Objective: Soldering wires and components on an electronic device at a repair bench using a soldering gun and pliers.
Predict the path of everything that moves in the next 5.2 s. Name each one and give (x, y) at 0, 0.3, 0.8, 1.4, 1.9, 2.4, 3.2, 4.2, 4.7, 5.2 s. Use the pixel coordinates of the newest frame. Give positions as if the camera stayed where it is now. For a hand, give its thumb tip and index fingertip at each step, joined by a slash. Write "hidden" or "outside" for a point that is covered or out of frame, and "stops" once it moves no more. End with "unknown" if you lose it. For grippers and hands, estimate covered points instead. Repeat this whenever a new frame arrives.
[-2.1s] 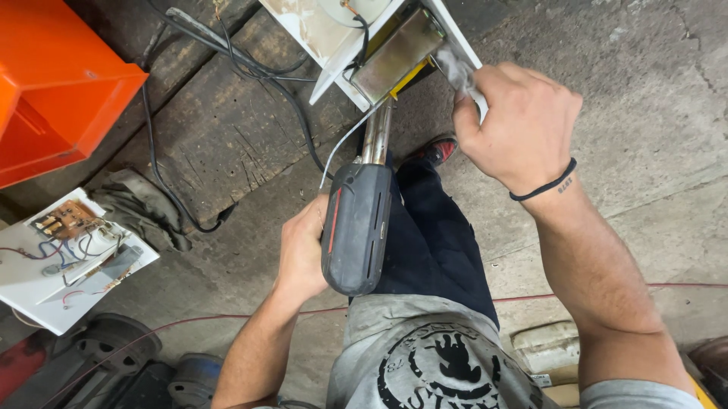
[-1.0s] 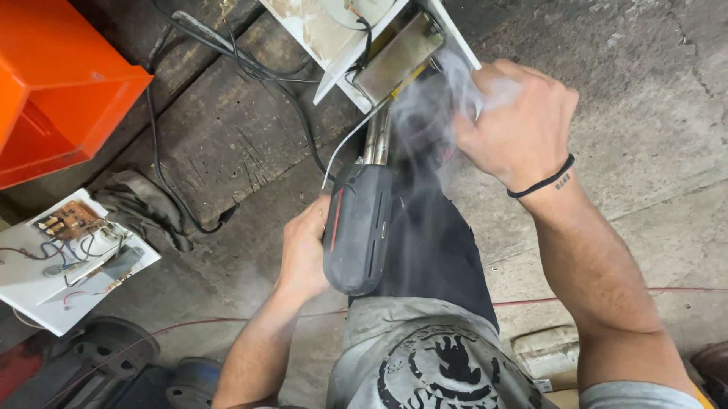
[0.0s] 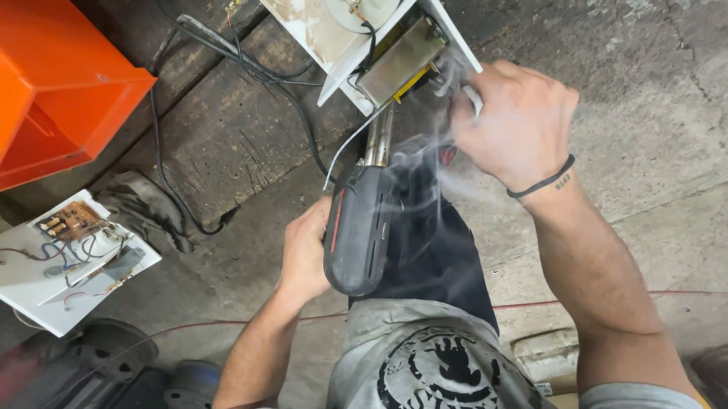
black soldering gun: (358, 227) (359, 227) (358, 227) (364, 257) (364, 268) (379, 279) (392, 278) (319, 320) (296, 340) (274, 359)
white spool of solder wire: (473, 100) (471, 98) (469, 94) (485, 124) (488, 144) (470, 194) (466, 216) (451, 207) (388, 237) (377, 238)
left hand: (354, 234)/(342, 234) (354, 233)/(344, 230) (353, 231)/(343, 232) (371, 261)/(361, 234) (365, 259)/(367, 252) (375, 274)/(368, 242) (390, 270)/(387, 240) (345, 353)/(350, 298) unknown
right hand: (469, 96)/(481, 105) (461, 89)/(481, 102) (459, 88)/(479, 99) (474, 119)/(480, 117) (473, 141)/(478, 136) (463, 190)/(467, 185) (463, 214)/(456, 209) (442, 216)/(451, 204) (374, 238)/(385, 226) (365, 240)/(374, 230)

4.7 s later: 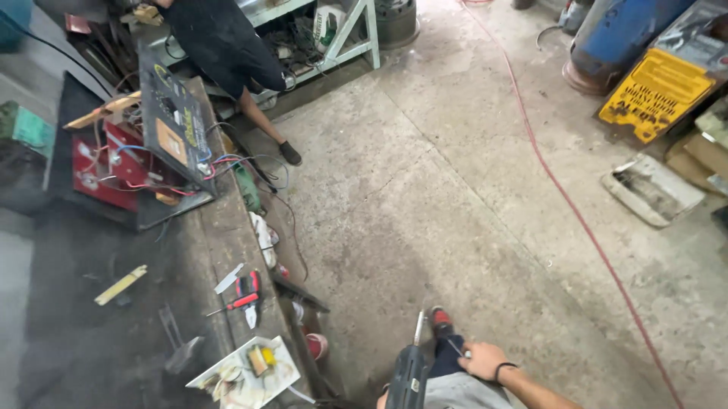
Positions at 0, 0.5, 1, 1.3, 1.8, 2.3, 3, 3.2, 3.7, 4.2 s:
black soldering gun: (409, 348) (411, 365) (413, 385) outside (418, 398) outside (368, 373) (346, 356) stops
white spool of solder wire: (466, 354) (471, 368) (476, 337) (505, 349) (504, 353) (480, 321) (467, 301) (467, 305) (465, 301) (443, 220)
right hand: (458, 359)/(462, 355) (463, 373)/(467, 370) (474, 348)/(477, 340) (504, 364)/(508, 353) (496, 362)/(503, 356) (471, 324)/(473, 321) (459, 304)/(459, 299) (458, 306)/(460, 301) (454, 300)/(458, 296) (436, 222)/(433, 219)

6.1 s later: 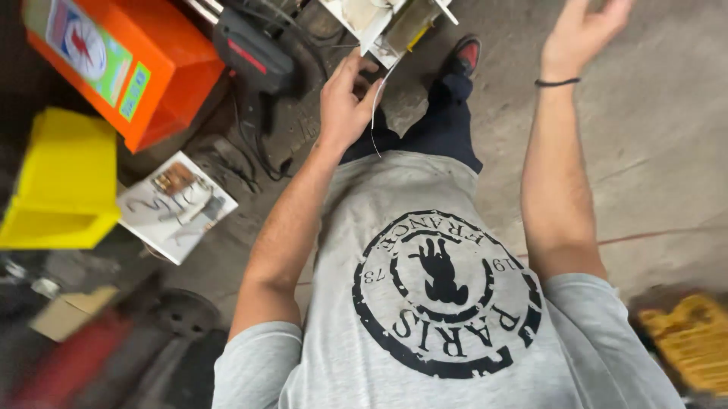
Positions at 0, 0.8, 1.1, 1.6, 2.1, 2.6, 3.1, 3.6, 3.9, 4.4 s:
white device chassis with transformer and capacitor: (387, 17) (387, 14) (386, 13) (379, 10) (379, 10) (382, 9) (402, 30) stops
left hand: (382, 83)/(372, 48) (390, 46)/(385, 58) (391, 46)/(385, 58) (385, 46)/(380, 59) (383, 47)/(379, 61) (386, 45)/(376, 62) (412, 78)/(412, 63) (489, 103)/(459, 38) (471, 113)/(424, 52) (480, 130)/(455, 65)
right hand: outside (403, 178)/(401, 176) (432, 186)/(430, 183) (435, 188)/(433, 186) (434, 187)/(432, 185) (435, 186)/(433, 185) (443, 192)/(442, 189) (453, 193)/(452, 191) stops

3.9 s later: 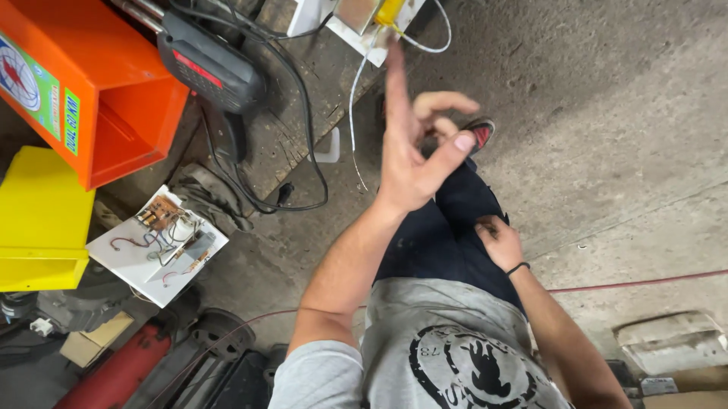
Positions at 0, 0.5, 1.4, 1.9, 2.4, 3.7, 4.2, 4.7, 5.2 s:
white lead wire with bare end: (351, 105) (351, 105) (358, 89) (359, 86) (347, 73) (375, 82) (345, 79) (375, 104) (410, 95)
left hand: (471, 133)/(395, 51) (483, 158)/(437, 64) (339, 120)/(340, 127) (379, 132)/(393, 124) (376, 118)/(393, 113) (408, 133)/(427, 123) (389, 120)/(404, 114) (381, 185)/(400, 180) (392, 185)/(391, 154)
right hand: (478, 226)/(477, 222) (481, 225)/(480, 221) (382, 142)/(391, 151) (407, 152)/(427, 138) (409, 123)/(417, 126) (443, 135)/(472, 104) (574, 134)/(612, 118) (427, 197)/(431, 188) (412, 191)/(410, 196)

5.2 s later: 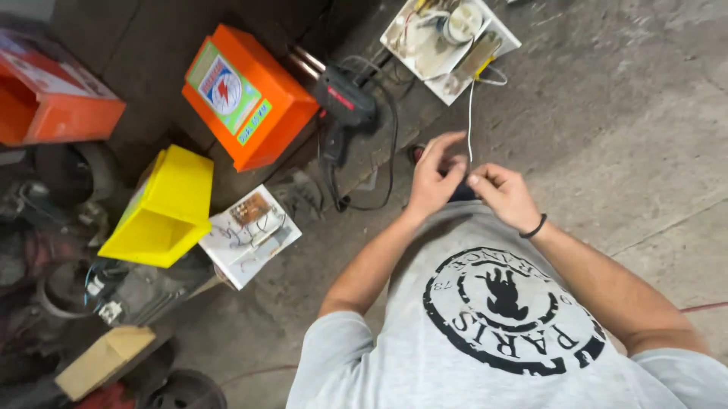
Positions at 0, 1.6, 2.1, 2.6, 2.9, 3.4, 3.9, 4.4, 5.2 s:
white lead wire with bare end: (470, 123) (481, 107) (474, 105) (475, 104) (478, 106) (481, 112) (482, 114) (482, 117) (485, 110)
flat gray metal blade: hidden hidden hidden hidden (519, 118) (480, 164) (482, 157) (485, 162) (490, 149)
left hand: (467, 167)/(472, 145) (480, 168)/(482, 173) (487, 161)/(490, 166) (473, 165)/(481, 170) (476, 164)/(482, 174) (474, 171)/(478, 180) (479, 170)/(483, 178) (482, 172)/(486, 181) (488, 175)/(491, 184)

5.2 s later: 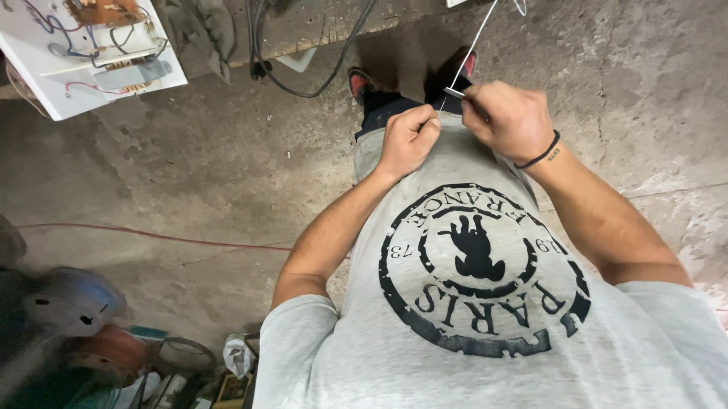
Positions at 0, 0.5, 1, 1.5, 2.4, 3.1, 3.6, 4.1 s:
flat gray metal blade: (455, 93) (484, 102) (437, 110) (433, 106) (457, 100) (457, 97) (457, 99) (440, 109)
right hand: (457, 111)/(463, 106) (472, 118)/(479, 101) (448, 112)/(437, 99) (450, 107)/(439, 93) (467, 111)/(481, 108) (468, 119)/(488, 114) (463, 118)/(485, 117) (439, 116)/(432, 104)

